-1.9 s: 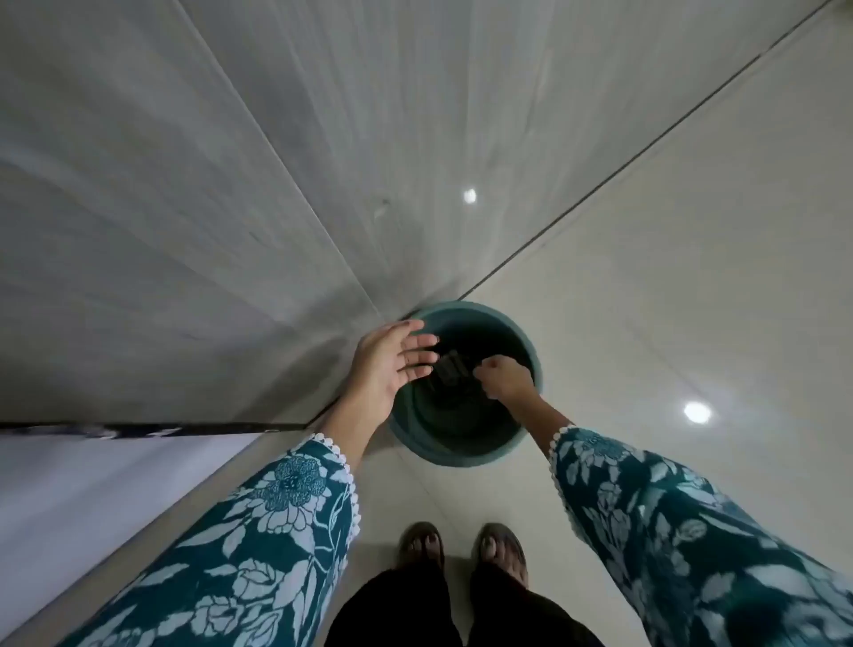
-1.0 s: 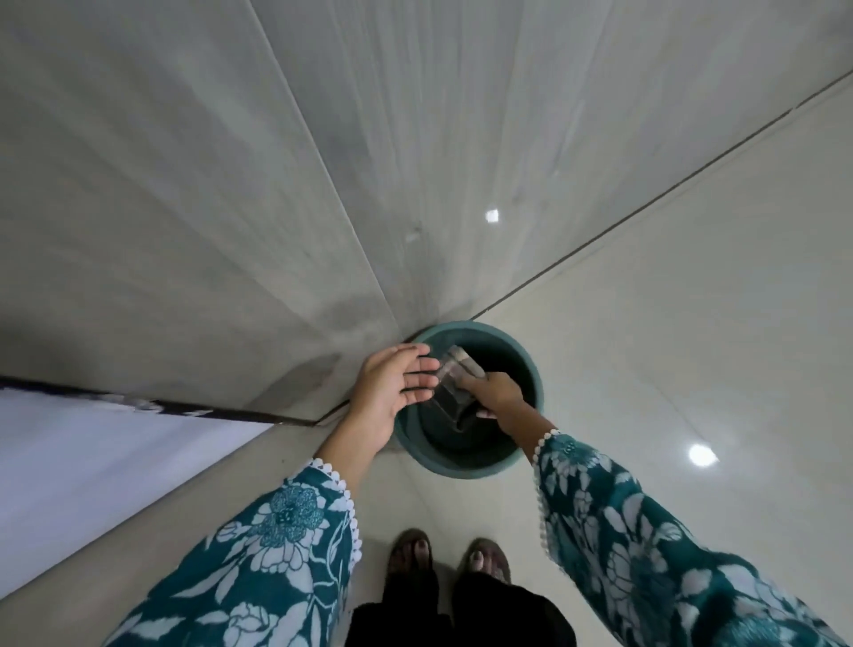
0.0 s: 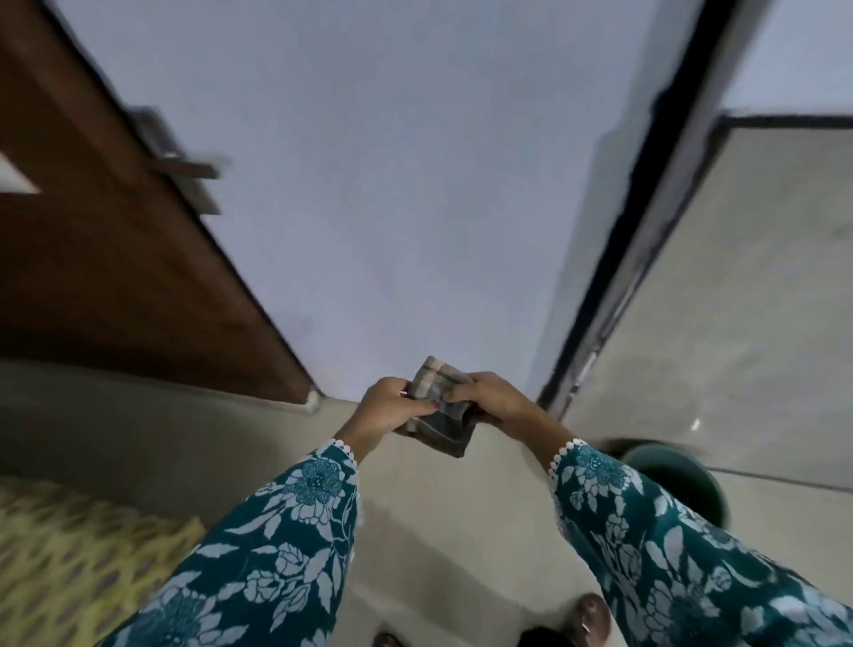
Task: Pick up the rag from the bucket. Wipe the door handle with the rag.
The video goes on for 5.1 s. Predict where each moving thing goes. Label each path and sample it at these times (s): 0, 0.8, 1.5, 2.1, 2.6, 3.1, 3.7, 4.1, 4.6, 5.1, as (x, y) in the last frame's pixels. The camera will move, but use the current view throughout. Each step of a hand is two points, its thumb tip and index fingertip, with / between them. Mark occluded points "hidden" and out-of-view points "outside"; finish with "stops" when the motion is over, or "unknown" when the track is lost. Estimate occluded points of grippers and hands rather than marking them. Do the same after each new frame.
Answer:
brown plaid rag: (441, 406) (184, 245) (136, 132) (153, 158) (174, 163) (197, 167) (189, 159) (181, 154) (206, 167) (216, 182)
left hand: (438, 407)/(431, 401) (144, 264)/(149, 245) (7, 114)/(14, 103) (29, 71)/outside (51, 72)/outside (41, 63)/outside (29, 55)/outside (12, 31)/outside (27, 48)/outside (26, 48)/outside
right hand: (445, 400)/(442, 397) (184, 233)/(183, 243) (134, 155)/(132, 109) (107, 170)/(147, 141) (159, 175)/(172, 150) (194, 181)/(195, 160) (165, 175)/(175, 161) (145, 170)/(156, 162) (179, 180)/(191, 164) (192, 180)/(208, 167)

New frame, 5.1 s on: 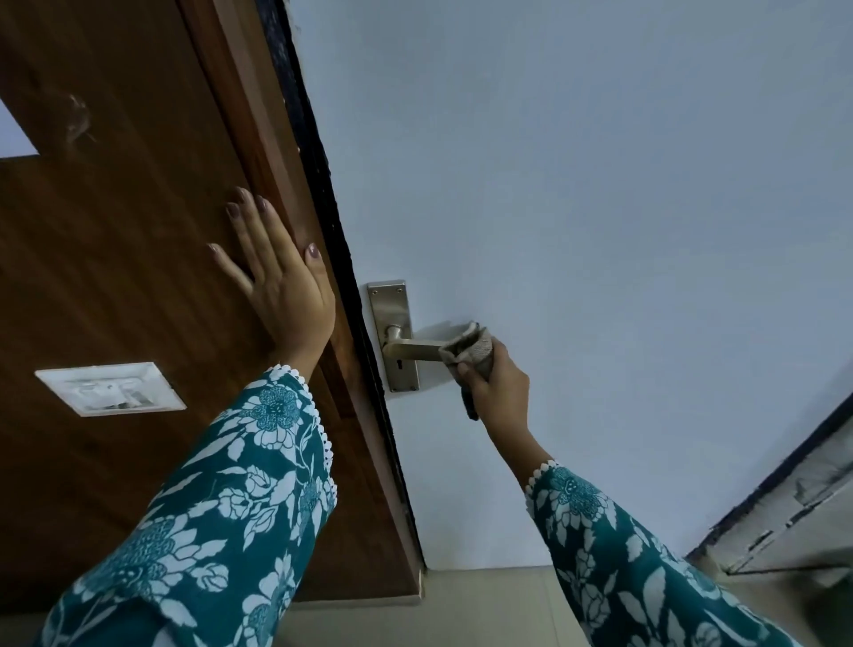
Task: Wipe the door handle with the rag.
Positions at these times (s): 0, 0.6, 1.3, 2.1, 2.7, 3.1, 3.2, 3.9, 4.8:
brown plaid rag: (469, 358) (454, 366) (431, 373) (423, 338) (416, 337) (471, 334) (447, 340) (441, 336) (461, 335)
left hand: (300, 238)/(252, 203) (303, 244)/(258, 208) (304, 246)/(261, 212) (320, 268)/(274, 219) (319, 289)/(278, 247) (322, 299)/(283, 261) (324, 301)/(284, 262) stops
right hand: (458, 362)/(470, 343) (471, 352)/(460, 342) (454, 362)/(436, 349) (383, 390)/(380, 337) (384, 369)/(372, 336) (462, 365)/(430, 335) (432, 372)/(399, 347) (425, 374)/(394, 359) (446, 382)/(414, 359)

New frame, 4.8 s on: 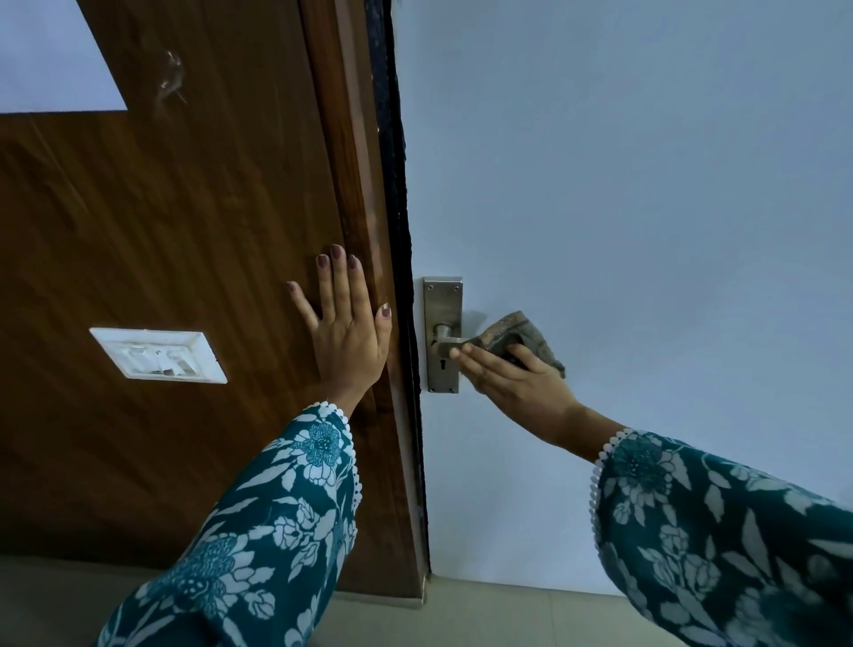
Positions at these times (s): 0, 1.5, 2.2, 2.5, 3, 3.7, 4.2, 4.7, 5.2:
brown plaid rag: (513, 341) (544, 470) (554, 468) (520, 475) (576, 504) (556, 396) (513, 324) (525, 337) (511, 342)
left hand: (379, 297)/(345, 251) (517, 423)/(520, 419) (539, 461)/(541, 454) (525, 444)/(532, 437) (546, 493)/(545, 460) (436, 377)/(438, 349) (382, 288)/(320, 237) stops
right hand: (491, 388)/(461, 360) (571, 435)/(545, 400) (581, 419)/(585, 354) (550, 478)/(553, 413) (569, 463)/(557, 423) (547, 414)/(569, 386) (461, 358)/(479, 325) (488, 361)/(488, 330) (465, 366)/(466, 335)

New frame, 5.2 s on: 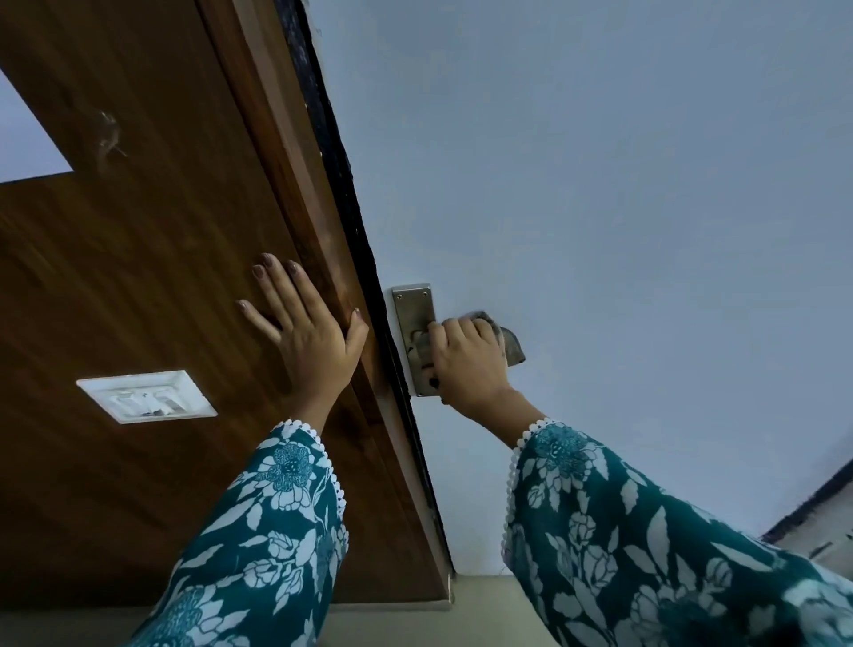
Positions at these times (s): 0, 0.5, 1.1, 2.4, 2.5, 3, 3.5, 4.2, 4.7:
brown plaid rag: (486, 339) (530, 392) (480, 352) (516, 361) (519, 360) (438, 367) (474, 360) (431, 380) (536, 370)
left hand: (349, 301)/(283, 261) (356, 297)/(290, 256) (338, 271)/(300, 227) (339, 271)/(301, 228) (338, 270)/(302, 228) stops
right hand: (445, 368)/(442, 338) (535, 375)/(540, 364) (452, 359)/(441, 334) (516, 352)/(513, 335) (516, 357)/(511, 338) (422, 344)/(428, 327) (478, 362)/(478, 335) (451, 368)/(441, 348) (558, 349)/(574, 335)

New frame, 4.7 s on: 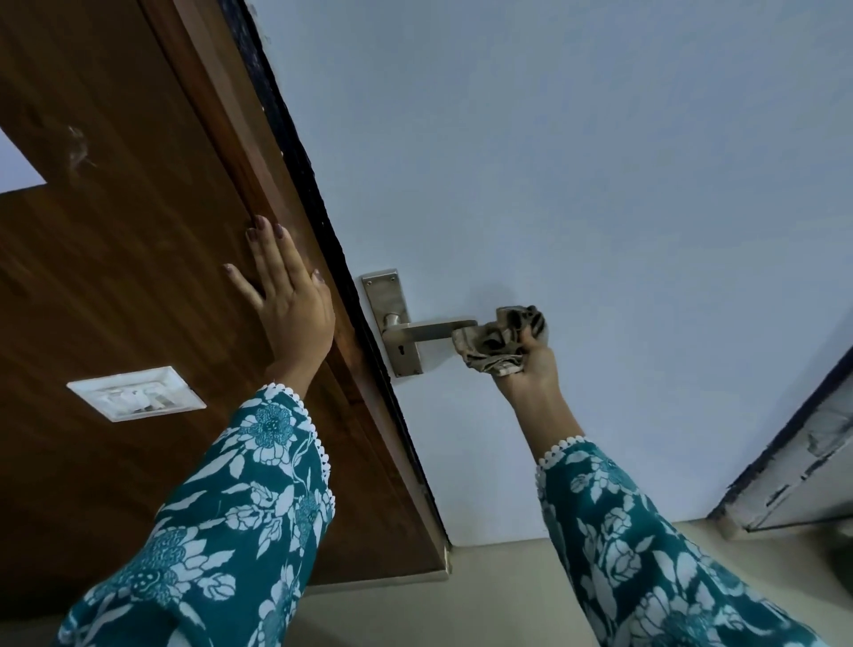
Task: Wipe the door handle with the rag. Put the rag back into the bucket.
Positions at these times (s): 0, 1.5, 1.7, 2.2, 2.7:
brown plaid rag: (498, 341) outside outside outside outside
left hand: (310, 267)/(271, 230) outside outside outside outside
right hand: (518, 321)/(528, 307) outside outside outside outside

